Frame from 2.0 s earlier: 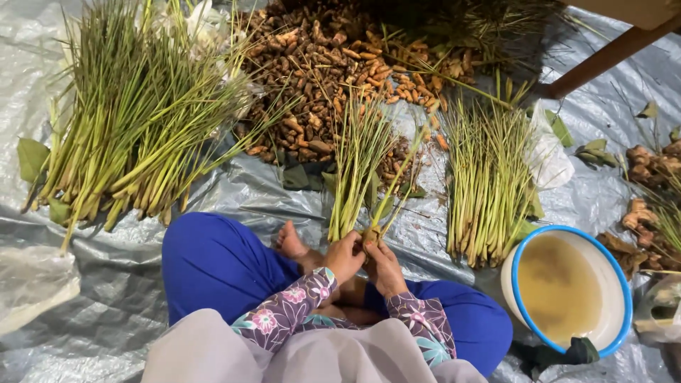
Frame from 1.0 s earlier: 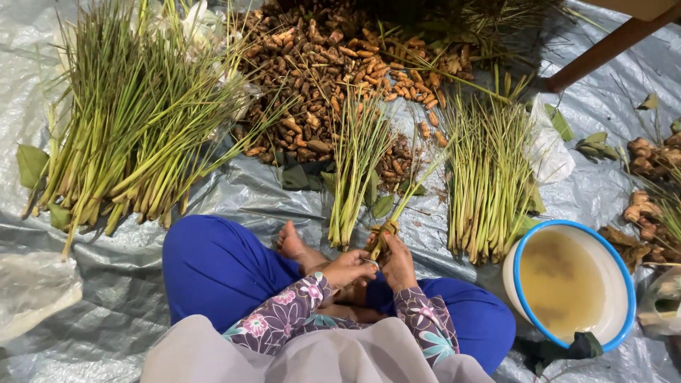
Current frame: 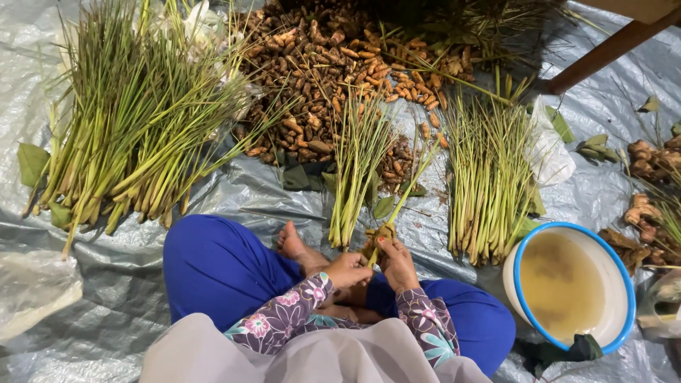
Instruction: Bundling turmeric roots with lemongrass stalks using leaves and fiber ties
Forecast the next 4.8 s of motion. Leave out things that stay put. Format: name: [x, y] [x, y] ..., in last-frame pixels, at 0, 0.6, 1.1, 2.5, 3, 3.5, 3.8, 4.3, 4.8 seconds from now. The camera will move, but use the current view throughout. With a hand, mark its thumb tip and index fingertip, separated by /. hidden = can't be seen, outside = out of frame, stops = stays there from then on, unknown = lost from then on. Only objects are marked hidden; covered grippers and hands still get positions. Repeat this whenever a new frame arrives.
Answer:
lemongrass stalk: [402, 202] [403, 203] [404, 200] [387, 197] [402, 201] [402, 215] [390, 206] [398, 216] [396, 210]
left hand: [373, 274]/[370, 270] [374, 266]/[377, 266] [373, 263]/[375, 262] [367, 252]/[367, 242] [372, 262]/[367, 262] [375, 274]/[378, 266] [372, 255]/[374, 252] [371, 273]/[374, 265] [373, 257]/[373, 253]
right hand: [378, 237]/[378, 236] [379, 236]/[381, 234] [396, 231]/[379, 226] [366, 244]/[369, 239] [378, 243]/[376, 238] [391, 235]/[384, 234] [377, 245]/[373, 246] [385, 235]/[380, 234] [387, 237]/[382, 236]

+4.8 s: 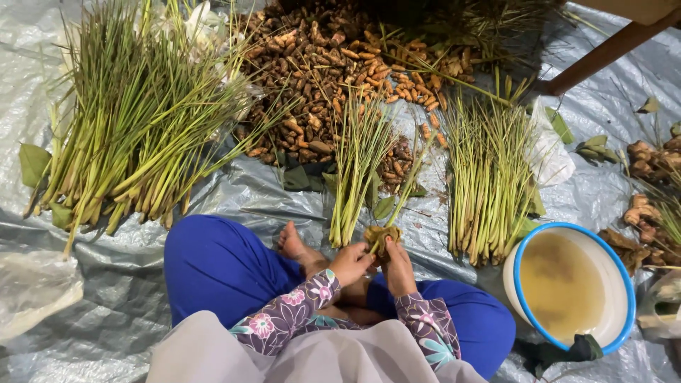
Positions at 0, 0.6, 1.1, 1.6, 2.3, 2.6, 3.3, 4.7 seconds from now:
lemongrass stalk: [397, 211] [397, 220] [399, 231] [388, 226] [389, 242] [383, 245] [381, 247] [379, 253]
left hand: [374, 257]/[374, 253] [372, 265]/[378, 262] [368, 268]/[374, 267] [368, 254]/[373, 256] [368, 263]/[372, 266] [374, 257]/[378, 260] [370, 260]/[374, 257] [369, 262]/[374, 271]
right hand: [388, 237]/[383, 236] [387, 237]/[382, 236] [400, 232]/[390, 226] [375, 246]/[370, 244] [396, 236]/[390, 234] [391, 235]/[383, 234] stops

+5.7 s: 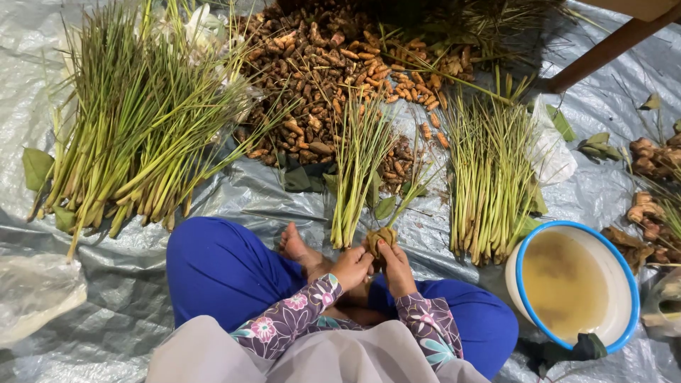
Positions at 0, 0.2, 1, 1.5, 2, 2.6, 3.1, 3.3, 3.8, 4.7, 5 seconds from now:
lemongrass stalk: [373, 247] [374, 253] [378, 260] [368, 250] [370, 257] [371, 253] [366, 252] [368, 254] stops
crumpled yellow-brown rag: [380, 240] [385, 241] [394, 241] [378, 238] [389, 240] [391, 239] [383, 238] [385, 240] [391, 241] stops
left hand: [370, 254]/[371, 264] [372, 259]/[375, 269] [371, 267]/[375, 277] [368, 258]/[371, 256] [367, 265]/[370, 264] [375, 258]/[375, 254] [374, 252]/[376, 245] [375, 253]/[379, 249] [376, 257]/[381, 255] stops
right hand: [380, 243]/[375, 243] [385, 237]/[376, 239] [400, 234]/[389, 235] [381, 239]/[373, 238] [391, 235]/[384, 232] [393, 233]/[386, 230] [384, 239]/[377, 242] [387, 240]/[381, 240] [402, 230]/[389, 231] [389, 237]/[385, 235] [396, 234]/[390, 232]

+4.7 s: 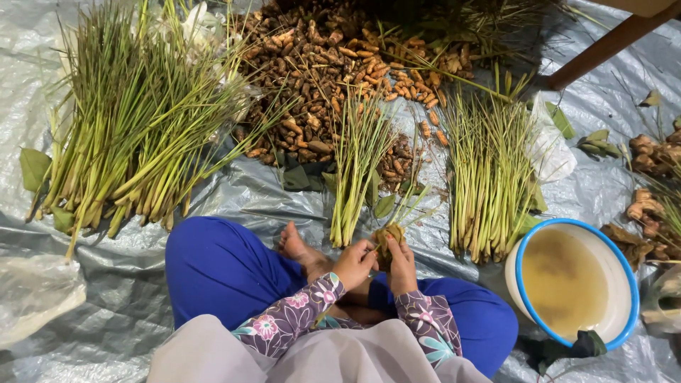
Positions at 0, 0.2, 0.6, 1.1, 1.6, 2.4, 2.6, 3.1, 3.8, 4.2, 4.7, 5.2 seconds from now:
crumpled yellow-brown rag: [387, 240] [390, 240] [396, 242] [380, 241] [389, 240] [402, 241] [389, 242] [391, 242] [402, 241] [387, 238] stops
right hand: [389, 235]/[385, 233] [396, 233]/[390, 231] [408, 229]/[395, 224] [378, 241]/[373, 242] [393, 234]/[386, 232] [406, 231]/[405, 226] [396, 231]/[386, 228] [391, 235]/[386, 231] [418, 236]/[411, 228] [395, 242]/[385, 223] [382, 239]/[382, 233] [386, 236]/[384, 232]

